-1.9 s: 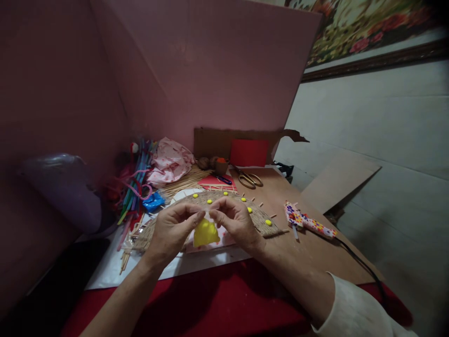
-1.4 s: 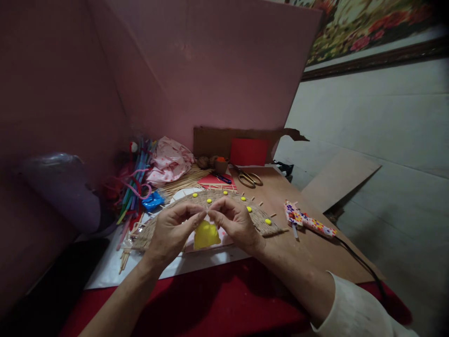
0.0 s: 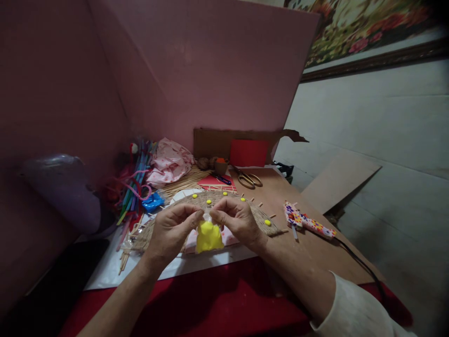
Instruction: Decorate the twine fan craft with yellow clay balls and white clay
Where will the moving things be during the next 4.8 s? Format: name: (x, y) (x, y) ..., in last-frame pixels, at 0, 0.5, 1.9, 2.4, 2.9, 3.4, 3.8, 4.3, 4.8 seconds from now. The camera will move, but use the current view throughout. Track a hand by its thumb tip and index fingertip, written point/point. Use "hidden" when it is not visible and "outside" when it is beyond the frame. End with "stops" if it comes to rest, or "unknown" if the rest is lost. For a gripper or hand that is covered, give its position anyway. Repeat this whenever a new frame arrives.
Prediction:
small bag of yellow clay: (208, 235) (204, 235) (201, 237) (203, 232) (208, 190) (200, 178) stops
left hand: (206, 213)/(204, 215) (205, 214)/(203, 219) (208, 217)/(205, 222) (201, 210)/(202, 218) (160, 191)/(167, 196) (159, 196)/(163, 197) (191, 205)/(190, 226) (191, 218)/(198, 216) (191, 211)/(195, 211)
right hand: (211, 212)/(214, 216) (210, 213)/(214, 216) (207, 215)/(211, 222) (210, 211)/(216, 217) (212, 177)/(214, 180) (218, 174)/(215, 180) (198, 259)/(205, 260) (199, 255)/(204, 256) (193, 250)/(195, 251)

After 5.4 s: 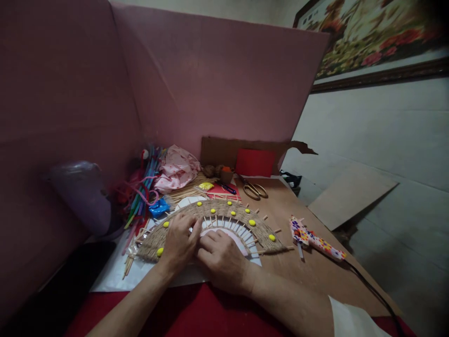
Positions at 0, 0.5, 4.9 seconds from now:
left hand: (201, 220)/(199, 231) (170, 193)/(171, 195) unknown

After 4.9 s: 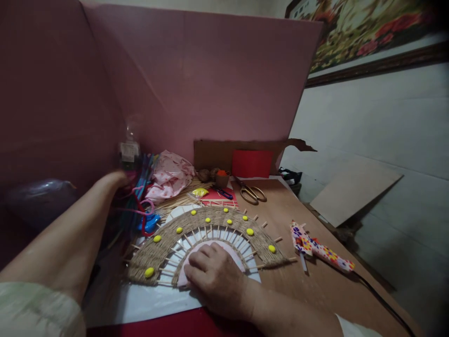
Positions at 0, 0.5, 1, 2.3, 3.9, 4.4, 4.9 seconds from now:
small bag of orange clay: hidden hidden hidden (185, 183) (184, 195) stops
long clear bag of clay packets: (130, 150) (130, 150) (130, 150) (130, 150) hidden hidden (130, 130)

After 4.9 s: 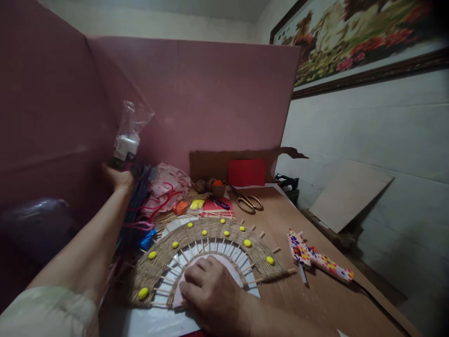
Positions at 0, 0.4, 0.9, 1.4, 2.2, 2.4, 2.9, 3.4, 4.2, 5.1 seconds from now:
long clear bag of clay packets: (126, 147) (117, 112) (144, 216) hidden hidden hidden hidden (180, 285) (159, 234) (159, 239)
white clay packet: (129, 141) (112, 103) (155, 169) (200, 254) (220, 314) (216, 317) (221, 331) (226, 244) (210, 235) (205, 246)
left hand: (138, 169)/(115, 165) (144, 145)/(127, 137) (155, 236)/(166, 214) outside/(171, 282) outside/(171, 292) outside/(169, 335) outside/(178, 324) unknown
right hand: (185, 304)/(187, 294) (184, 299)/(186, 294) (232, 244)/(217, 233) (303, 183)/(272, 178) (260, 321)/(219, 307) outside/(208, 319) outside/(218, 327) (238, 248)/(231, 239) (202, 239)/(208, 235) (210, 254)/(203, 236)

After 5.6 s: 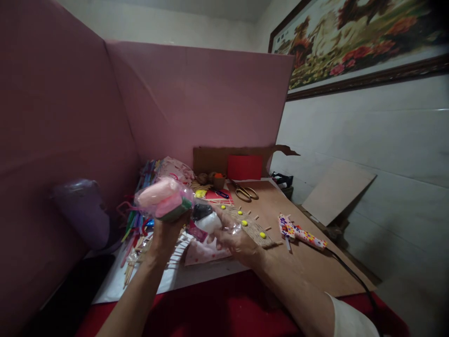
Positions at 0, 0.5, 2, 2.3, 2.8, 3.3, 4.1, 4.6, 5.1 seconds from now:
long clear bag of clay packets: (185, 209) (192, 212) (180, 213) (185, 204) (186, 205) (183, 204) (186, 203) (175, 205) (166, 206)
white clay packet: (209, 223) (215, 228) (211, 229) (217, 222) (215, 223) (212, 218) (214, 218) (211, 219) (218, 217)
left hand: (193, 215)/(184, 205) (201, 218)/(193, 215) (185, 211)/(180, 209) (179, 205)/(176, 203) (173, 204)/(170, 205) (165, 201)/(162, 201) (188, 212)/(185, 212) (192, 213)/(185, 209) (185, 208)/(177, 207)
right hand: (213, 232)/(207, 209) (215, 230)/(211, 215) (213, 229)/(210, 211) (220, 223)/(219, 212) (217, 224)/(215, 209) (219, 222)/(214, 208) (221, 219)/(217, 217) (214, 226)/(211, 217) (224, 227)/(216, 213)

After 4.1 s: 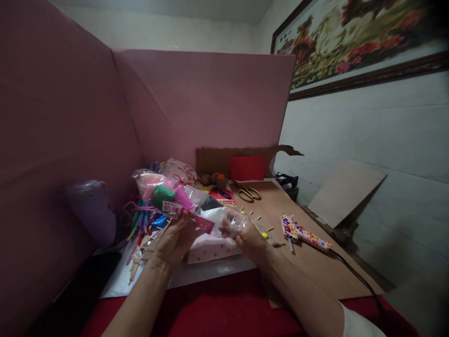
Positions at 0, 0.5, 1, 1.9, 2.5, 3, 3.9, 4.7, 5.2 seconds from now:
long clear bag of clay packets: (188, 202) (177, 204) (169, 205) (195, 179) (200, 191) (206, 200) (262, 185) stops
white clay packet: (215, 217) (213, 218) (219, 216) (245, 197) (242, 196) (238, 205) hidden hidden hidden
bundle of colorful pipe cleaners: (142, 213) (142, 213) (142, 213) (142, 213) (142, 213) (142, 213) (143, 193) (131, 173) (129, 169)
left hand: (190, 211)/(188, 212) (194, 213)/(188, 209) (188, 208)/(180, 206) (193, 184)/(196, 182) (204, 197)/(204, 195) (215, 204)/(213, 204) (171, 194)/(154, 183) (139, 175)/(132, 172) (138, 172)/(128, 168)
right hand: (222, 218)/(218, 216) (216, 225)/(213, 216) (225, 227)/(218, 212) (251, 202)/(250, 199) (246, 205)/(249, 199) (231, 216)/(238, 200) (271, 187)/(272, 186) (278, 184)/(275, 184) (275, 185)/(275, 185)

